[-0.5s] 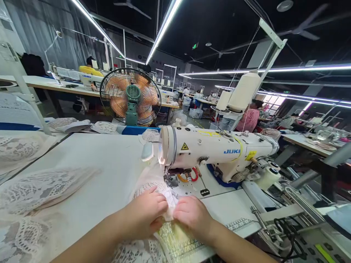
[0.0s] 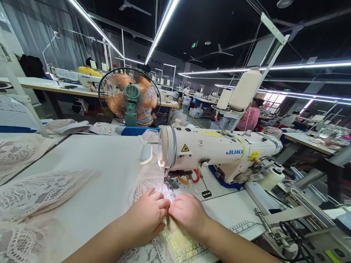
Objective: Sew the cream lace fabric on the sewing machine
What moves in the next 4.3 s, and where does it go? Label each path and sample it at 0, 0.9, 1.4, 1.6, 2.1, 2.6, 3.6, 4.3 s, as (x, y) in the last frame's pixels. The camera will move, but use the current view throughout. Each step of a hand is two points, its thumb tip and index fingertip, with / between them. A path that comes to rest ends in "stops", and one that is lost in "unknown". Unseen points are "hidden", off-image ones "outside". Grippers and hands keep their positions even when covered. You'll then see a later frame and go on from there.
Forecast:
cream lace bra piece: (149, 223) (149, 220) (151, 213) (152, 212) (141, 215) (150, 218) (155, 214) (155, 209)
left hand: (162, 225)/(163, 222) (158, 198)/(164, 194) (151, 185)/(160, 182) (156, 189)/(159, 193) (157, 182)/(151, 185) (149, 196)/(156, 195) (159, 189)/(158, 195) (155, 197)/(152, 191)
right hand: (169, 210)/(172, 215) (171, 207)/(171, 210) (173, 210)/(170, 209) (179, 201)/(172, 201) (156, 248)/(153, 215) (175, 218)/(172, 223) (176, 212)/(175, 214) (177, 211)/(175, 212)

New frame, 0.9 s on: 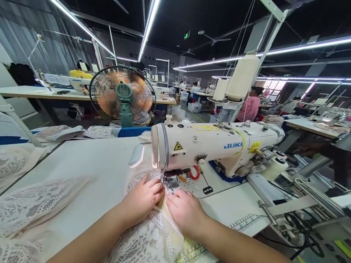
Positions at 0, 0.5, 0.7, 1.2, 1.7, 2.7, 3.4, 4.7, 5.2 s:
cream lace bra piece: (149, 223) (150, 215) (151, 215) (138, 221) (150, 221) (154, 216) (155, 211) (157, 199) (155, 194)
left hand: (157, 199)/(164, 195) (149, 187)/(158, 183) (154, 191)/(157, 194) (153, 185)/(147, 187) (148, 198)/(155, 197) (157, 190)/(157, 196) (153, 199)/(150, 192) (143, 190)/(146, 166) (167, 253)/(168, 216)
right hand: (171, 207)/(171, 210) (173, 211)/(170, 209) (178, 201)/(171, 202) (156, 254)/(151, 219) (175, 219)/(172, 224) (177, 212)/(175, 214) (178, 211)/(175, 212) (182, 216)/(170, 197) (201, 249)/(189, 248)

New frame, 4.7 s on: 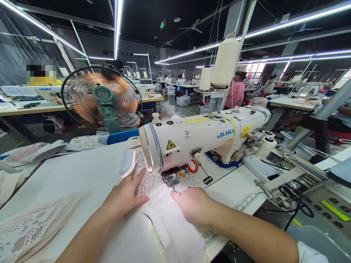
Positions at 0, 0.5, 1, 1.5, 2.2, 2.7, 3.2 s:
cream lace bra piece: (160, 201) (157, 196) (155, 191) (149, 182) (147, 175) (144, 170) (142, 164)
left hand: (143, 195)/(142, 171) (178, 250)/(173, 214) (163, 241)/(168, 209) (180, 249)/(173, 221) (164, 223)/(169, 203) (161, 213)/(167, 196) (161, 203)/(164, 187)
right hand: (187, 212)/(173, 196) (210, 238)/(199, 240) (206, 233)/(196, 235) (191, 218)/(186, 219) (184, 210)/(175, 201) (185, 212)/(171, 196) (182, 211)/(174, 200)

